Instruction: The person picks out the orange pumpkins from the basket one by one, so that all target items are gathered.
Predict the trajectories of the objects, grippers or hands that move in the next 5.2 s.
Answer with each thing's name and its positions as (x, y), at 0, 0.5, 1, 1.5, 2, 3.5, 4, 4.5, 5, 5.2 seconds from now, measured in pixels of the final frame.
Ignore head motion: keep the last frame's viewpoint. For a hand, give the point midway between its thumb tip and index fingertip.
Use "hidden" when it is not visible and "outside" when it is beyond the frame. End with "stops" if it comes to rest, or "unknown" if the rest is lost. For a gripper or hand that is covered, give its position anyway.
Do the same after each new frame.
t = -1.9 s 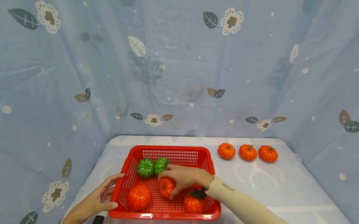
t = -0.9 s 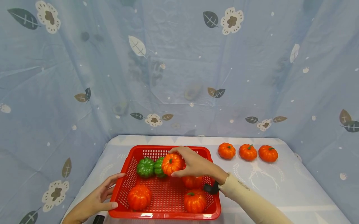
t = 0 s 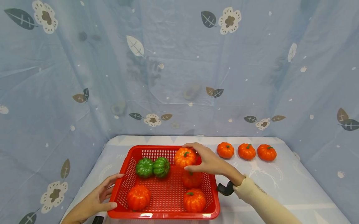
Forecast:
small orange pumpkin: (185, 158) (198, 157) (212, 157) (224, 160) (230, 164) (231, 168) stops
right hand: (182, 158) (195, 157) (209, 157) (222, 159) (228, 164) (233, 158) (220, 149) (196, 151) (171, 160) (162, 165)

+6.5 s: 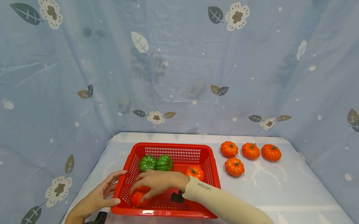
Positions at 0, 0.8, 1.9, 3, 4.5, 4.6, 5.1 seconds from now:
small orange pumpkin: (141, 196) (152, 191) (156, 175) (185, 163) (212, 158) (213, 158) (223, 158)
right hand: (133, 199) (147, 194) (151, 176) (181, 162) (209, 157) (211, 157) (221, 156)

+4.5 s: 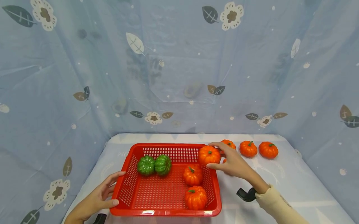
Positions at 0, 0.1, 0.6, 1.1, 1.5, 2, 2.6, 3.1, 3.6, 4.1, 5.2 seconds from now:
small orange pumpkin: (209, 156) (211, 156) (221, 156) (234, 158) (242, 158) (252, 158) (255, 163) stops
right hand: (207, 155) (209, 155) (219, 154) (232, 155) (240, 157) (251, 156) (255, 161) (254, 162) (252, 162) (248, 151) (204, 145)

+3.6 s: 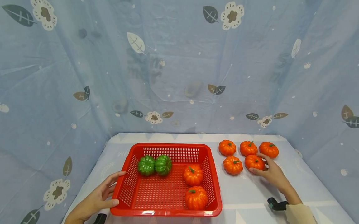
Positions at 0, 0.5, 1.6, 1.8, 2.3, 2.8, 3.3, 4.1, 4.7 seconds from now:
small orange pumpkin: (194, 175) (194, 175) (194, 175) (194, 175) (194, 175) (192, 175) (182, 171) (179, 165) (182, 159)
right hand: (253, 162) (248, 151) (204, 145) (198, 145) (183, 155) (186, 173) (178, 173) (174, 167) (177, 160)

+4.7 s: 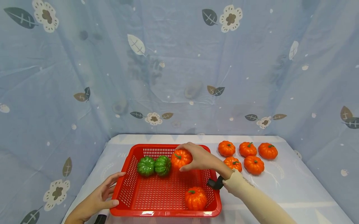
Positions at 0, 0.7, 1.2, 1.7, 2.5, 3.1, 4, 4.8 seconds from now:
small orange pumpkin: (182, 160) (193, 156) (204, 156) (218, 154) (247, 157) (272, 160) (276, 166) (276, 166)
right hand: (176, 160) (188, 157) (199, 156) (213, 154) (244, 155) (270, 158) (277, 161) (276, 155)

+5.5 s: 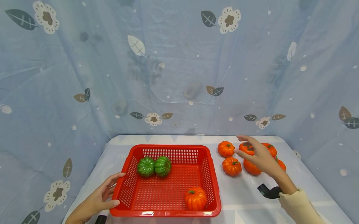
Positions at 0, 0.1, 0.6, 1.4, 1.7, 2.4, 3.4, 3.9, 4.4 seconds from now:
small orange pumpkin: (196, 199) (196, 199) (196, 199) (196, 199) (195, 198) (187, 191) (189, 170) (199, 166) (211, 165)
right hand: (235, 145) (229, 145) (198, 156) (181, 191) (186, 197) (183, 192) (186, 170) (195, 166) (209, 164)

